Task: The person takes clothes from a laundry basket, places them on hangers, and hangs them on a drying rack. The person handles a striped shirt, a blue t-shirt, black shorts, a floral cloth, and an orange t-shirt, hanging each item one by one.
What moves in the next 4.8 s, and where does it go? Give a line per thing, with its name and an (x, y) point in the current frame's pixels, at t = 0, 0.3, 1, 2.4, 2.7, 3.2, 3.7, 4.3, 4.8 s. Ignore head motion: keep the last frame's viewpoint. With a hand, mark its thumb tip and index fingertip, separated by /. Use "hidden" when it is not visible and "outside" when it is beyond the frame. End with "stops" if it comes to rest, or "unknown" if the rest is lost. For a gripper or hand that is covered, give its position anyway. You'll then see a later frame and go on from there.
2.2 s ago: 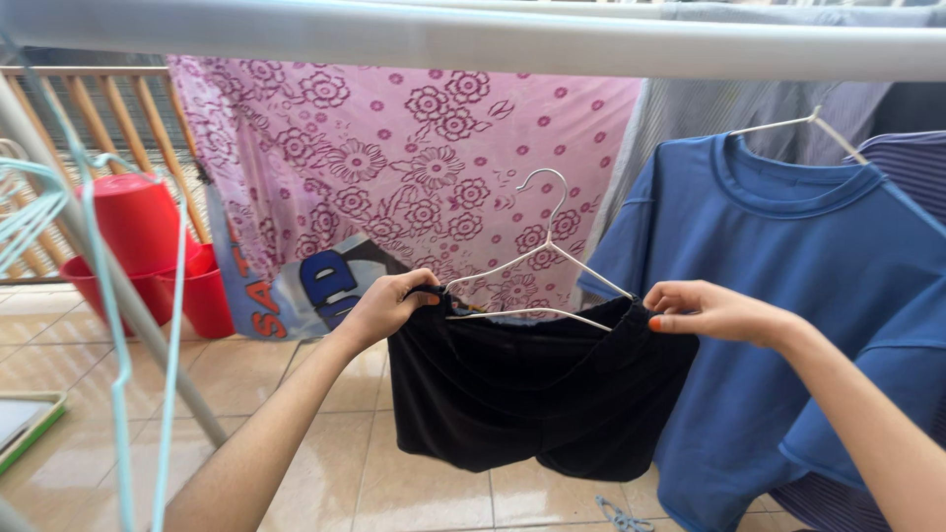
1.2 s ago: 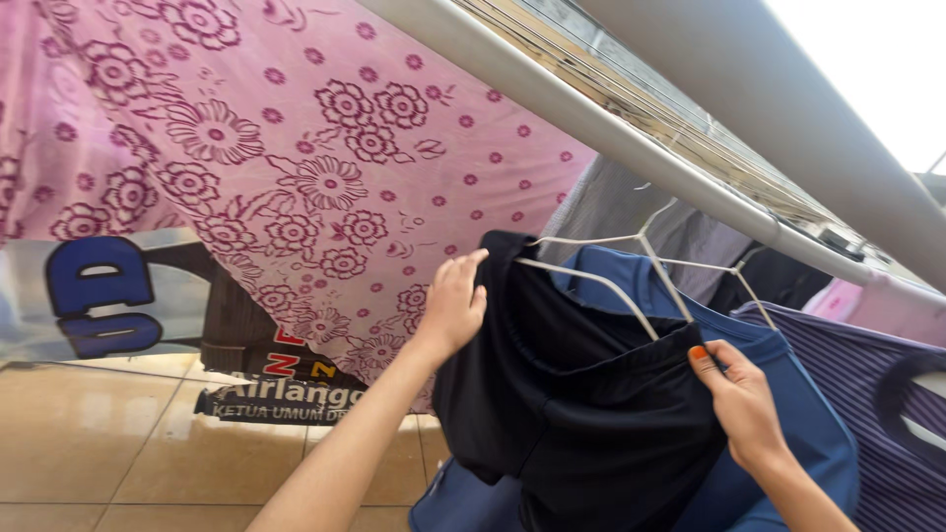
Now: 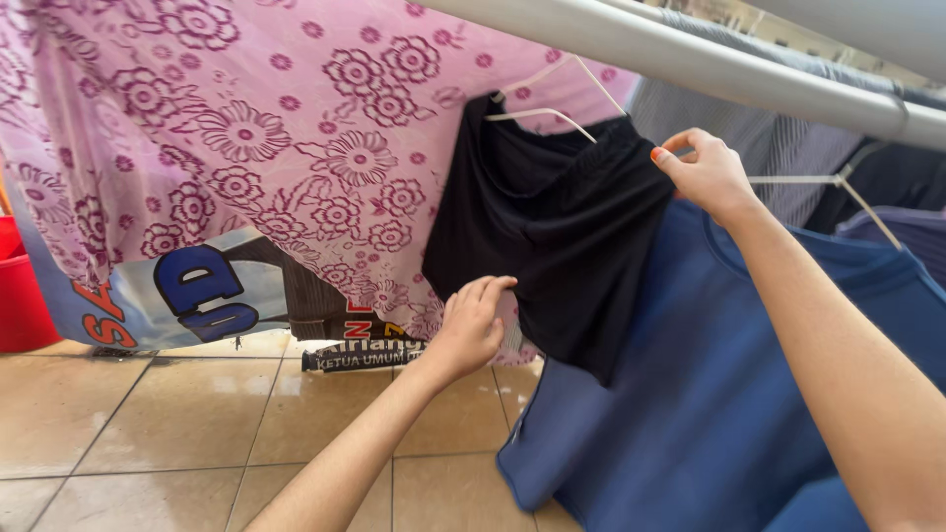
white wire hanger: (562, 89) (752, 219) stops
light blue floral cloth: hidden outside outside outside outside outside outside (416, 513) (428, 490)
left hand: (497, 323)/(512, 280) (598, 408)/(626, 391) outside outside outside (939, 508)/outside (430, 418)/(446, 385) (70, 454)/(82, 415) (19, 439)/(46, 413)
right hand: (655, 153)/(668, 150) (792, 419)/(771, 399) outside outside outside outside outside (733, 385)/(722, 377) (684, 411)/(674, 396)

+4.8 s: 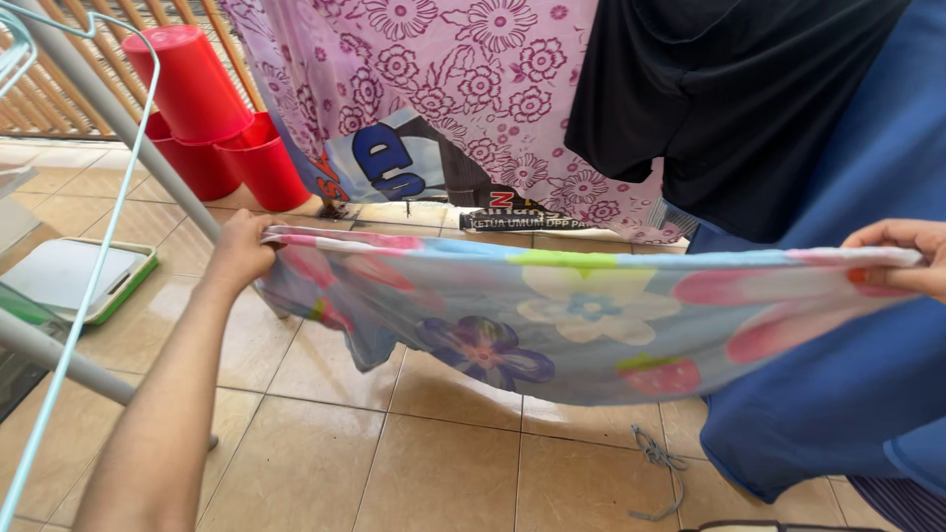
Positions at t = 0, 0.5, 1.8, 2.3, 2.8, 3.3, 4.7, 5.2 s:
light blue floral cloth: (554, 318) (552, 312) (458, 319) (320, 365) (292, 387) (317, 386) (526, 371) (499, 397)
light blue hanger: (96, 251) (96, 251) (96, 251) (96, 251) (54, 220) (265, 201) (485, 256) (440, 320)
left hand: (277, 239)/(288, 226) (294, 228)/(297, 221) (268, 230)/(256, 208) (270, 240)/(285, 219) (263, 255)/(280, 232) (291, 259)/(320, 258) (342, 280)/(319, 223) (310, 395)/(365, 347)

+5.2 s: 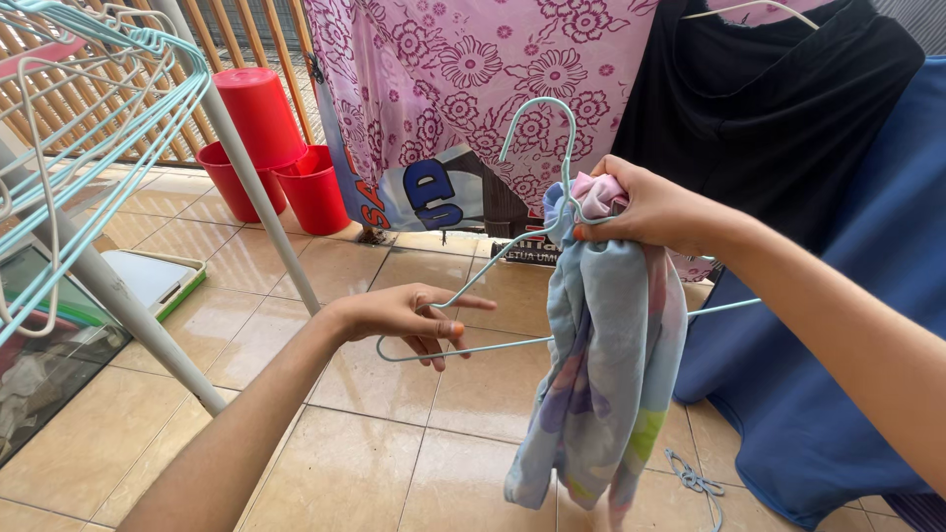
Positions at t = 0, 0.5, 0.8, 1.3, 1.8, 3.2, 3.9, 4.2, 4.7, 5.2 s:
light blue floral cloth: (606, 347) (546, 282) (523, 390) (498, 350) (503, 296) (543, 306) (543, 310) (581, 287) (634, 174) (651, 159)
light blue hanger: (547, 288) (596, 287) (536, 235) (524, 192) (443, 152) (520, 94) (545, 127) (586, 100) outside outside
left hand: (463, 328)/(488, 304) (446, 336)/(447, 354) (413, 294)/(415, 318) (407, 250)/(410, 279) (380, 216)/(379, 252) (387, 153)/(408, 199) (399, 146)/(394, 165) (431, 142)/(424, 110) (469, 197)/(466, 154) (495, 221)/(497, 183)
right hand: (584, 233)/(582, 198) (533, 55)/(528, 68) (557, 146)/(543, 133) (579, 246)/(589, 244) (539, 233)/(555, 232) (722, 136)/(721, 142) (727, 144)/(715, 170) (762, 130)/(746, 153) outside/(808, 21) outside/(735, 1)

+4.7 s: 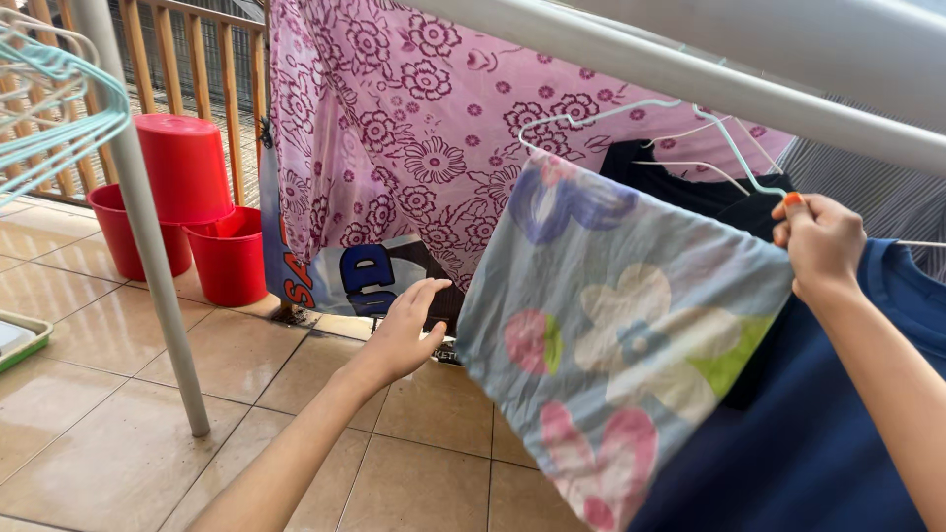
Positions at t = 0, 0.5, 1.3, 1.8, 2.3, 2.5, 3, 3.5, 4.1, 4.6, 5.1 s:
light blue floral cloth: (613, 325) (631, 313) outside stops
light blue hanger: (673, 148) (621, 158) (656, 189) stops
left hand: (441, 328)/(443, 282) (465, 356)/(471, 315) (684, 397)/(711, 353) outside outside outside outside outside outside outside (902, 384)/(920, 369)
right hand: (788, 199)/(774, 216) (712, 172)/(706, 185) (831, 331)/(849, 303) outside outside outside outside unknown

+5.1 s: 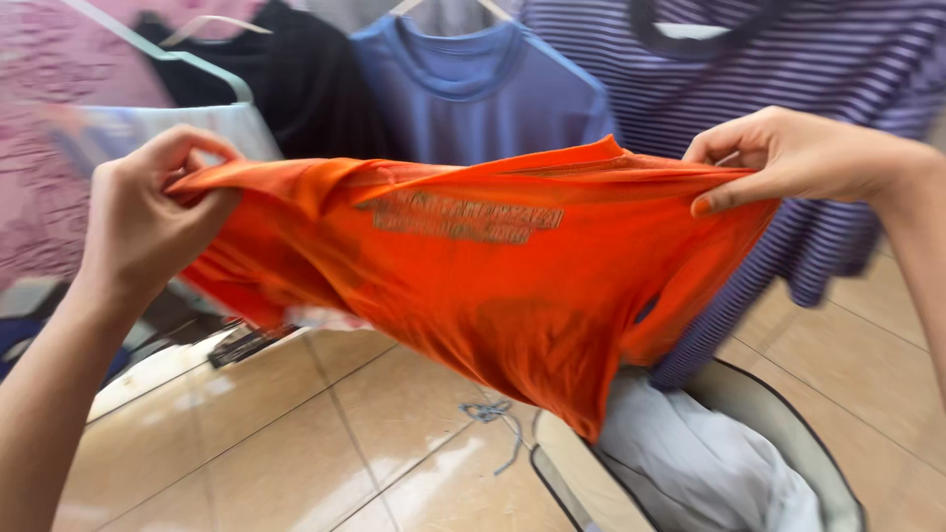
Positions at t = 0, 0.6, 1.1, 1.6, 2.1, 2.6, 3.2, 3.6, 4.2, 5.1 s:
orange t-shirt: (488, 266) (83, 446) (51, 476) outside outside outside outside outside (62, 483) (242, 511)
light blue hanger: hidden hidden hidden hidden hidden hidden hidden outside (266, 248) (317, 254)
left hand: (242, 184)/(246, 162) outside outside outside outside outside outside outside outside (76, 464)/outside
right hand: (691, 208)/(680, 194) (339, 161)/(331, 146) (291, 187)/(290, 179) outside unknown

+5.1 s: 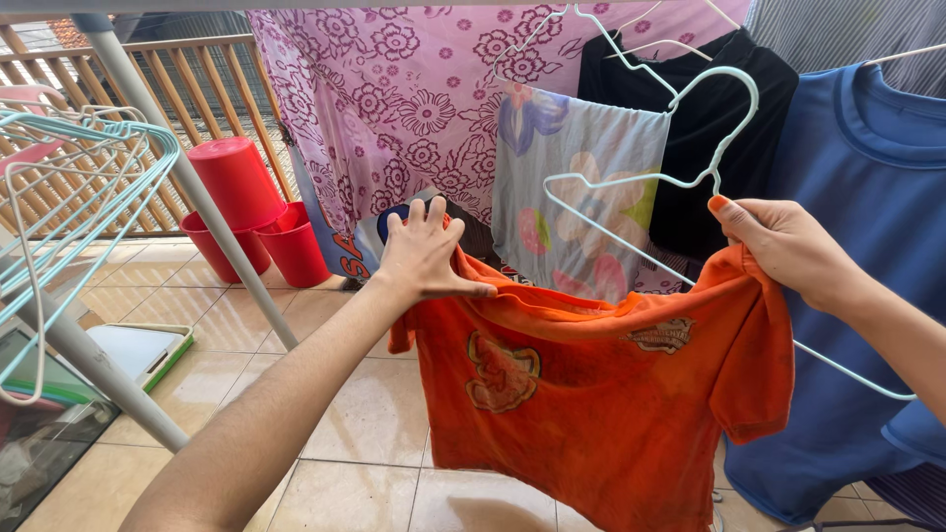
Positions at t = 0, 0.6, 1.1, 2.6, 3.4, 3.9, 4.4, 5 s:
orange t-shirt: (584, 384) (582, 396) (418, 365) (464, 358) (437, 339) (484, 367) (536, 366) (543, 367)
light blue hanger: (717, 244) (718, 283) (677, 322) (547, 248) (505, 235) (462, 276) (508, 250) (573, 241)
left hand: (488, 293)/(448, 234) (457, 239)/(469, 246) (447, 245)/(444, 246) (477, 212)/(471, 216) (426, 200)/(437, 206) (409, 269)/(415, 260) (456, 244)/(460, 235) (443, 231)/(453, 222)
right hand: (723, 200)/(730, 245) (734, 252)/(711, 266) (710, 289)/(672, 274) (546, 358)/(541, 337) (544, 379)/(512, 370) (649, 311)/(631, 298) (622, 265)/(610, 239) (621, 246)/(606, 237)

